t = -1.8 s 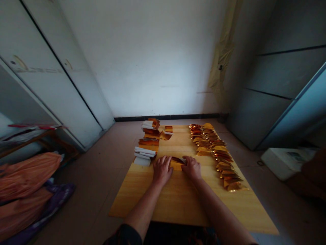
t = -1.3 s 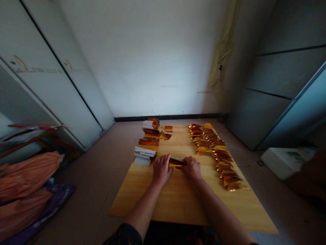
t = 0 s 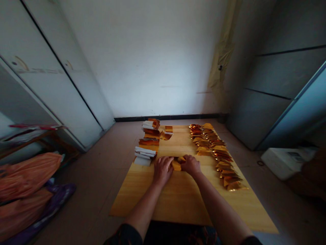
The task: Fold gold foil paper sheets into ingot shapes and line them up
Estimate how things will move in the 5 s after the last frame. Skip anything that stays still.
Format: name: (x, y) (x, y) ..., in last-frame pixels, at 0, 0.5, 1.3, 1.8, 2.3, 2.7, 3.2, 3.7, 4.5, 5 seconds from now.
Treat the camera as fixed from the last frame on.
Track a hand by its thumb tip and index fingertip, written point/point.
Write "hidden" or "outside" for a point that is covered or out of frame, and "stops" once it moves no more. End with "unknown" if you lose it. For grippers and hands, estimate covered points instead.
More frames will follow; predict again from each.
left hand: (171, 167)/(174, 159) (176, 172)/(176, 166) (177, 171)/(177, 165) (175, 165)/(176, 165) (172, 160)/(174, 156) (172, 161)/(173, 155) (172, 160)/(174, 162) (175, 163)/(173, 161) (172, 163)/(173, 158) (171, 167)/(174, 167)
right hand: (184, 165)/(183, 159) (184, 161)/(183, 159) (186, 158)/(186, 155) (184, 167)/(183, 164) (185, 159)/(186, 160) (186, 160)/(186, 160) (185, 160)/(185, 160) (181, 163)/(185, 160) (188, 162)/(186, 160) (188, 166)/(185, 165)

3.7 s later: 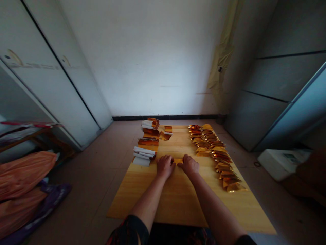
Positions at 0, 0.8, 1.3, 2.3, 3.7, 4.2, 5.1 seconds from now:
left hand: (174, 163)/(173, 161) (171, 164)/(172, 158) (170, 167)/(173, 168) (171, 163)/(169, 163) (174, 164)/(172, 163) (169, 165)/(172, 162) (170, 167)/(173, 169)
right hand: (180, 164)/(184, 161) (187, 162)/(185, 160) (187, 166)/(184, 166) (185, 163)/(185, 162) (182, 165)/(183, 162) (187, 163)/(185, 161) (187, 165)/(187, 167)

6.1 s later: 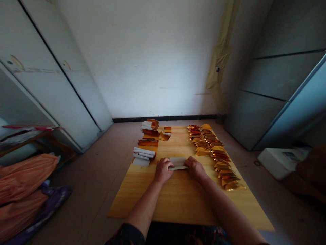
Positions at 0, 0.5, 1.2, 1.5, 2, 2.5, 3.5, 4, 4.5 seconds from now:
gold foil paper sheet: (178, 163) (179, 167) (179, 168) (179, 168) (178, 169) (177, 170) (180, 169) stops
left hand: (170, 169)/(174, 168) (173, 174)/(174, 171) (172, 169)/(173, 170) (172, 169)/(173, 170) (172, 169)/(173, 171) (173, 170)/(177, 169) (177, 174)/(177, 173) stops
right hand: (189, 166)/(184, 167) (187, 166)/(186, 168) (188, 166)/(184, 155) (183, 162)/(181, 158) (182, 165)/(179, 165) (179, 168)/(178, 168) (186, 173)/(184, 172) (185, 174)/(184, 175) (184, 173)/(184, 176)

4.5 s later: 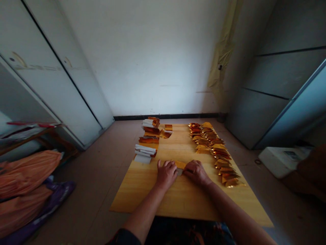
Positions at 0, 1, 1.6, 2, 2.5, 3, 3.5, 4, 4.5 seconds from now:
right hand: (184, 171)/(184, 173) (185, 169)/(185, 169) (186, 168)/(182, 165) (183, 170)/(180, 172) (181, 174)/(178, 177) (180, 174)/(179, 176) (183, 173)/(181, 172) stops

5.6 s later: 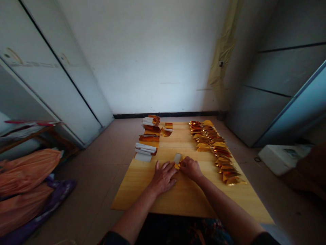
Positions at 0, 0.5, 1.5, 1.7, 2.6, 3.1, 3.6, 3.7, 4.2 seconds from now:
left hand: (176, 180)/(179, 171) (177, 180)/(179, 171) (175, 171)/(176, 170) (172, 166)/(173, 167) (175, 168)/(174, 168) (174, 166)/(174, 169) (174, 172)/(178, 169) stops

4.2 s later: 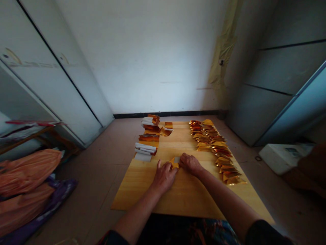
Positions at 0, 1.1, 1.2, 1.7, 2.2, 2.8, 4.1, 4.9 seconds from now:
left hand: (174, 172)/(178, 169) (175, 171)/(176, 169) (173, 168)/(174, 167) (167, 166)/(172, 162) (169, 168)/(172, 166) (171, 171)/(172, 169) stops
right hand: (180, 162)/(181, 162) (184, 163)/(181, 162) (181, 165)/(180, 166) (178, 173)/(176, 170) (175, 170)/(174, 173) (175, 169)/(175, 170) (174, 166)/(176, 166) (182, 164)/(179, 165)

